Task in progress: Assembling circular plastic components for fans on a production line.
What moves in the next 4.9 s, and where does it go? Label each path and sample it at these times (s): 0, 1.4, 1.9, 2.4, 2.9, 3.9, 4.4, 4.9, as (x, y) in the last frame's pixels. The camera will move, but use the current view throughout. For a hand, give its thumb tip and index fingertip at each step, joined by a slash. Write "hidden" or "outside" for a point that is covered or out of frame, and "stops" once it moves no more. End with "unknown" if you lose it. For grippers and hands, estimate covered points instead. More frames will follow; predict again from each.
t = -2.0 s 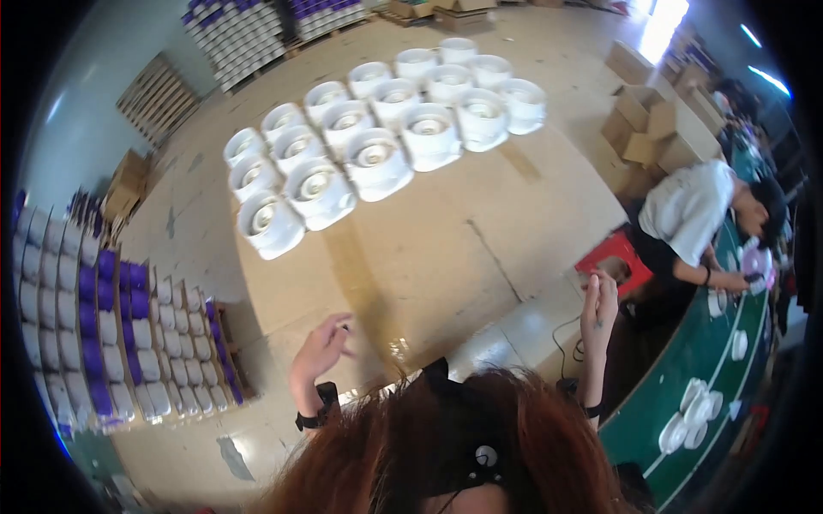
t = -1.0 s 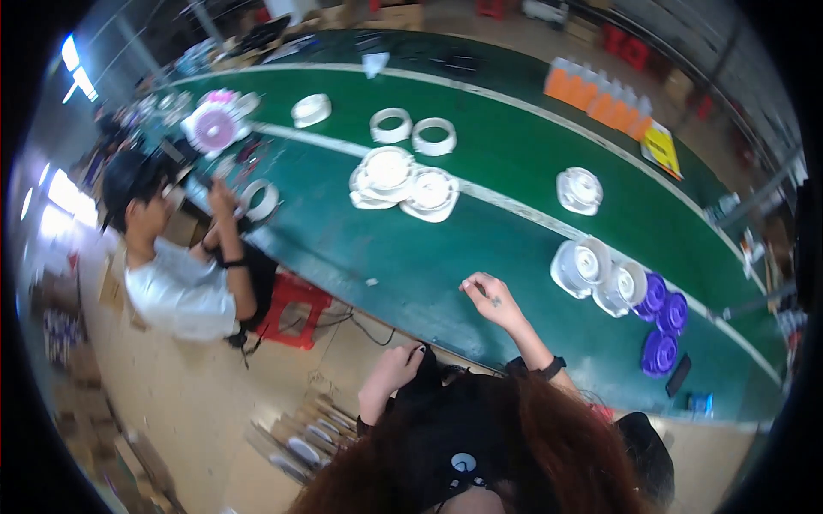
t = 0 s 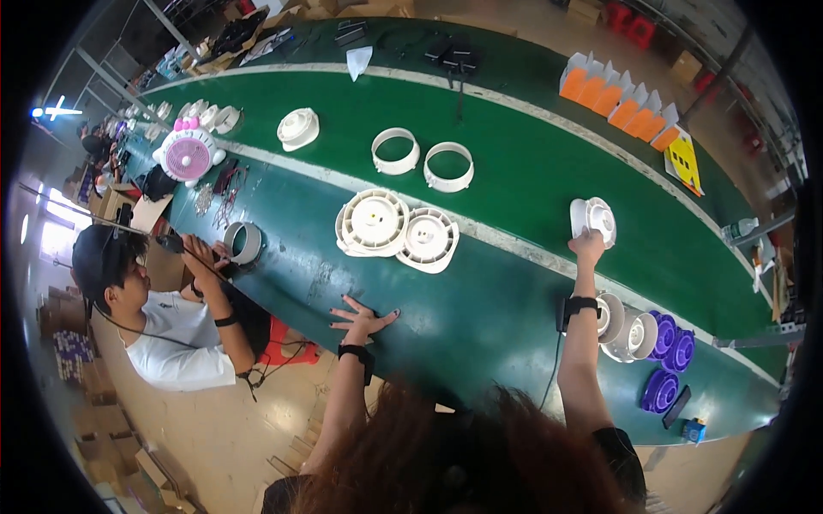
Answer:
white round fan base: (593, 222) (466, 312) stops
white plastic ring: (449, 167) (489, 199) (471, 298) (469, 307) stops
white plastic ring: (395, 150) (395, 150) (395, 150) (395, 150) (395, 150) (395, 150) (463, 198) (445, 267)
right hand: (585, 228)/(585, 234) (489, 213)/(493, 209) (474, 326)/(472, 321) (470, 333)/(469, 330) (471, 337)/(469, 331) (488, 200)/(483, 177) (489, 209)/(493, 204) (488, 272)/(492, 265)

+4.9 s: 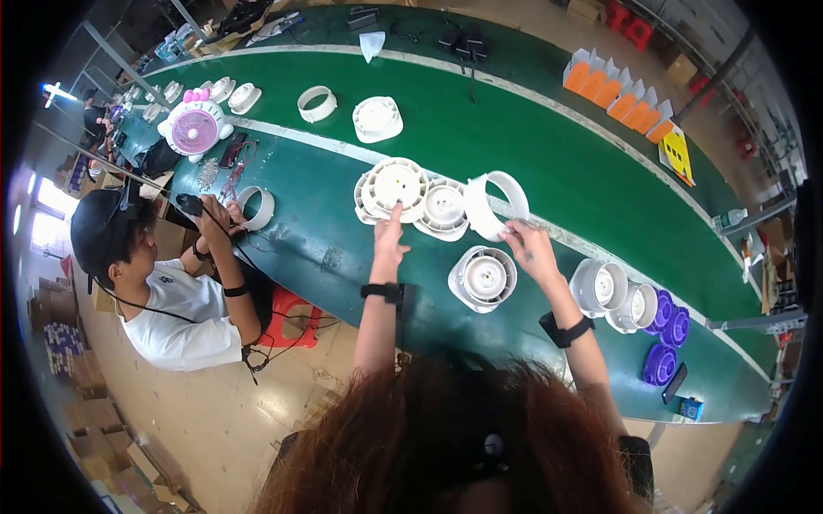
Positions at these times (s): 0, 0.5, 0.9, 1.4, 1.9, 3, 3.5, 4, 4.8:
white plastic ring: (496, 204) (478, 239) (393, 289) (386, 287) (389, 286) (397, 263) stops
white round fan base: (396, 189) (398, 235) (393, 284) (392, 285) (393, 285) (397, 267) stops
white round fan base: (377, 118) (377, 118) (377, 118) (377, 118) (377, 118) (377, 118) (377, 118) (439, 121) (499, 204)
white plastic ring: (316, 104) (316, 104) (316, 104) (316, 104) (316, 104) (316, 104) (316, 104) (373, 86) (405, 110)
left hand: (401, 205)/(393, 213) (386, 258)/(386, 254) (387, 306)/(383, 302) (371, 301)/(382, 299) (375, 302)/(384, 300) (388, 279)/(389, 278) (337, 248)/(337, 254) (370, 136)/(356, 113) (387, 167)/(381, 152)
right hand: (506, 235)/(509, 229) (490, 271)/(493, 264) (418, 310)/(415, 303) (415, 309)/(405, 301) (407, 308)/(405, 302) (532, 199)/(533, 196) (488, 161)/(481, 152) (469, 157)/(462, 148) (529, 255)/(533, 244)

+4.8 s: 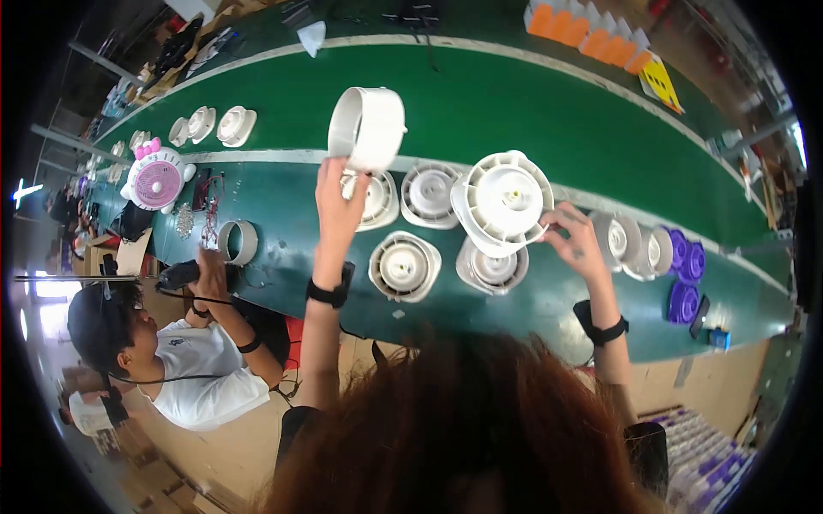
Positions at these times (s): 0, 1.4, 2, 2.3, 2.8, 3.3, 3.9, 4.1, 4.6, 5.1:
white round fan base: (492, 266) (492, 266) (492, 266) (492, 266) (492, 266) (492, 266) (491, 251) (494, 253) (505, 246) (443, 327)
white plastic ring: (494, 269) (494, 269) (494, 269) (494, 269) (494, 269) (494, 269) (492, 244) (496, 246) (505, 239) (440, 319)
white round fan base: (504, 202) (552, 317) (554, 317) (548, 313) (553, 318) (540, 344) (412, 344) (392, 355) (382, 422) outside
white plastic ring: (366, 128) (598, 358) (597, 360) (572, 337) (575, 340) (565, 383) (413, 384) (387, 395) (381, 474) outside
left hand: (364, 175)/(352, 161) (543, 342)/(544, 337) (541, 341)/(544, 331) (532, 316)/(517, 298) (531, 318)/(518, 307) (498, 342)/(492, 322) (378, 357)/(383, 343) (359, 372)/(365, 359) (370, 440)/(371, 432) outside
right hand: (540, 236)/(543, 223) (590, 335)/(585, 326) (576, 316)/(574, 304) (578, 306)/(568, 301) (588, 313)/(576, 305) (591, 329)/(572, 316) (499, 281)/(507, 274) (505, 280)/(508, 279) (524, 264)/(528, 258) (480, 308)/(479, 305)

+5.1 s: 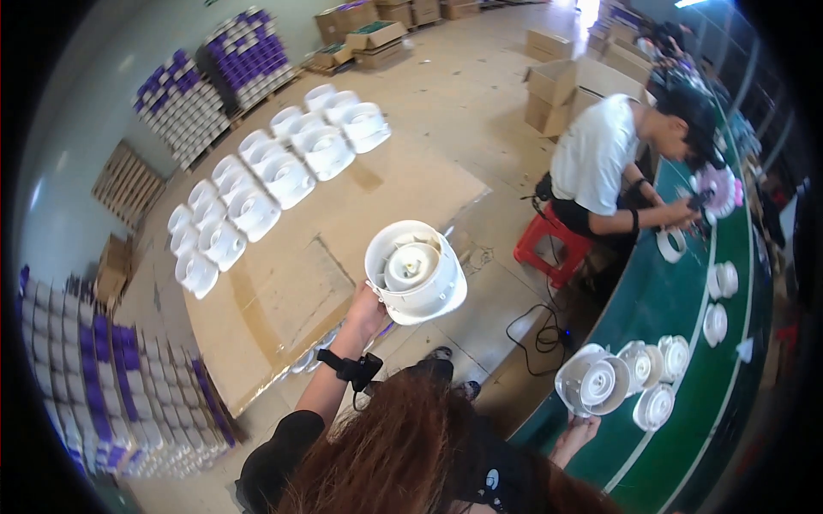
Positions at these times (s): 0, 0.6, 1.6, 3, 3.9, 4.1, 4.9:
white round fan base: (593, 382) (453, 209) (397, 149) (391, 142) (396, 142) (396, 142) hidden
white plastic ring: (599, 382) (458, 202) (393, 142) (387, 132) (393, 134) (393, 134) hidden
white round fan base: (415, 272) (309, 260) (352, 178) (349, 166) (355, 167) (355, 167) hidden
white plastic ring: (410, 265) (286, 242) (345, 160) (343, 152) (351, 157) (351, 157) hidden
left hand: (386, 273)/(395, 268) (289, 281)/(299, 278) (331, 207)/(337, 206) (350, 215)/(343, 207) (431, 274)/(443, 271) (461, 300)/(473, 299) (614, 393)/(621, 388)
right hand: (583, 413)/(587, 414) (488, 233)/(484, 217) (431, 160)/(432, 156) (427, 164)/(424, 147) (562, 312)/(562, 306) (557, 369)/(559, 361) (580, 480)/(582, 473)

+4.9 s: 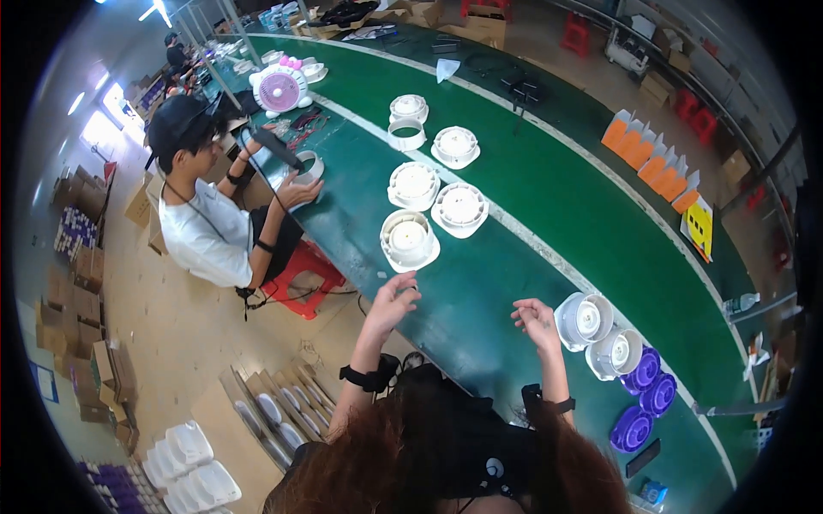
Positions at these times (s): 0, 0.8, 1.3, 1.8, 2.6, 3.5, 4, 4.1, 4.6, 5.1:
white round fan base: (455, 146) (455, 146) (455, 146) (455, 146) (455, 146) (507, 163) (504, 186) (504, 186) (508, 191) (522, 185)
white plastic ring: (406, 134) (406, 134) (421, 143) (480, 150) (490, 162) (508, 160) (504, 179) (505, 180) (512, 185) (525, 180)
left hand: (415, 292)/(415, 275) (478, 52)/(473, 44) (422, 156)/(423, 152) (471, 169)/(483, 163) (483, 184)/(494, 178) (513, 185)/(515, 171) (491, 164)/(495, 164) (491, 161)/(493, 164) (495, 167)/(497, 169) (500, 162)/(506, 161)
right hand: (523, 308)/(516, 305) (524, 301)/(500, 332) (523, 303)/(501, 332) (521, 302)/(499, 333) (520, 307)/(498, 335) (520, 305)/(498, 333) (521, 321)/(502, 336) (538, 340)/(523, 345) (569, 358)/(571, 358) (576, 367)/(574, 363)

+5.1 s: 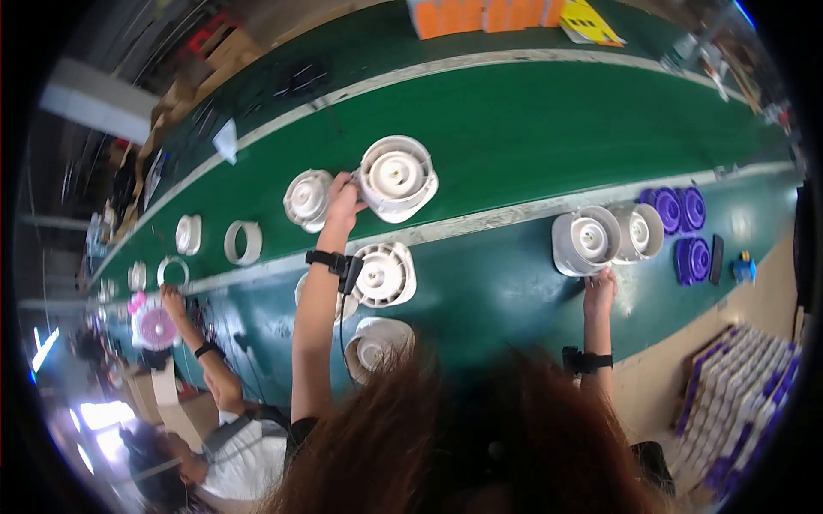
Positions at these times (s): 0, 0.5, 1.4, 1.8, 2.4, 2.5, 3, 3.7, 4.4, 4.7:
white round fan base: (397, 179) (336, 235) outside outside outside outside outside outside stops
white plastic ring: (396, 172) (328, 234) outside outside outside outside outside outside stops
white fan base with ring fitted: (585, 240) (579, 240) (463, 433) outside outside outside outside outside stops
left hand: (356, 184)/(360, 175) (280, 267)/(283, 260) outside outside outside outside outside outside stops
right hand: (606, 267)/(601, 264) (604, 254)/(601, 252) (476, 414)/(465, 413) outside outside outside outside outside stops

